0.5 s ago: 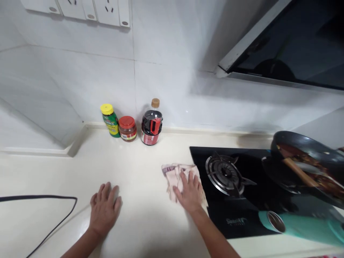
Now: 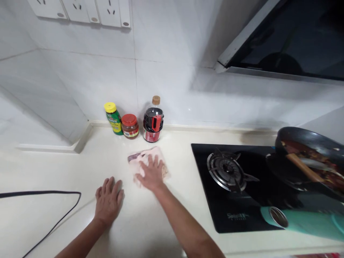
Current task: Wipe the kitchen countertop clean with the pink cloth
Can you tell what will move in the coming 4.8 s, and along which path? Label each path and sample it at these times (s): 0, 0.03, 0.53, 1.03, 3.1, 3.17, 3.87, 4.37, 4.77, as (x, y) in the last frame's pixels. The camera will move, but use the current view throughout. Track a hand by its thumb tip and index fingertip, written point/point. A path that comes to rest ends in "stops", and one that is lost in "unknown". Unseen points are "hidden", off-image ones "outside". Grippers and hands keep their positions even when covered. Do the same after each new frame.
pink cloth: (148, 166) (145, 169) (186, 197) hidden (96, 148) (96, 149) (66, 187) (21, 195) (96, 218)
left hand: (120, 191)/(119, 183) (120, 191)/(119, 182) (120, 191)/(119, 182) (119, 193)/(119, 183) (105, 152)/(105, 143) (104, 154)/(104, 145) (75, 194)/(78, 179) (42, 191)/(38, 181) (103, 243)/(111, 215)
right hand: (136, 176)/(140, 162) (134, 180)/(138, 166) (183, 204)/(181, 192) unknown

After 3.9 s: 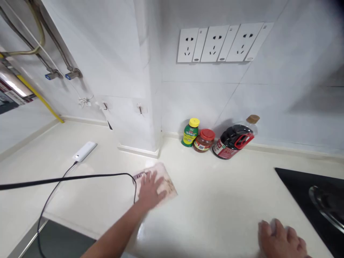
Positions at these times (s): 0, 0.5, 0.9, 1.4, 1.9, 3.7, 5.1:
pink cloth: (154, 183) (127, 182) (188, 221) (141, 235) (117, 213) (118, 173) (229, 239)
left hand: (163, 192)/(162, 179) (139, 182)/(134, 173) (205, 251)/(205, 224) outside/(153, 237) (129, 214)/(128, 199) (128, 172)/(122, 165) outside/(248, 251)

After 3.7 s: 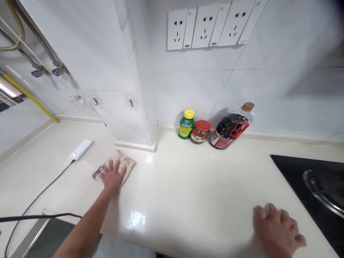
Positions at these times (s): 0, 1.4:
pink cloth: (115, 169) (224, 224)
left hand: (125, 167)/(119, 161) (229, 248)/(242, 234)

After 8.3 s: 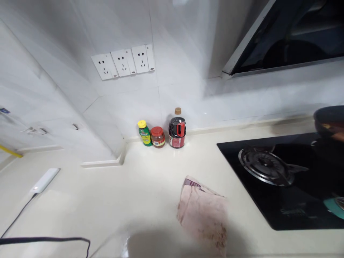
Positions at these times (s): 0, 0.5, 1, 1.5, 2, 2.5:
pink cloth: (204, 214) (204, 214) (203, 211) (165, 198) (217, 176) (187, 212)

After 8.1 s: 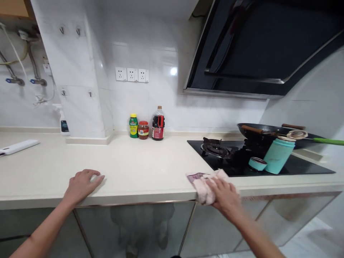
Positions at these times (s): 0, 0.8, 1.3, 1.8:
pink cloth: (211, 187) (140, 194) (133, 195) (24, 201)
left hand: (102, 176)/(99, 176) (158, 212)/(156, 187) (146, 214)/(147, 189) (29, 221)/(36, 193)
right hand: (214, 200)/(206, 182) (176, 171)/(174, 165) (187, 178)/(186, 172) (184, 178)/(185, 172)

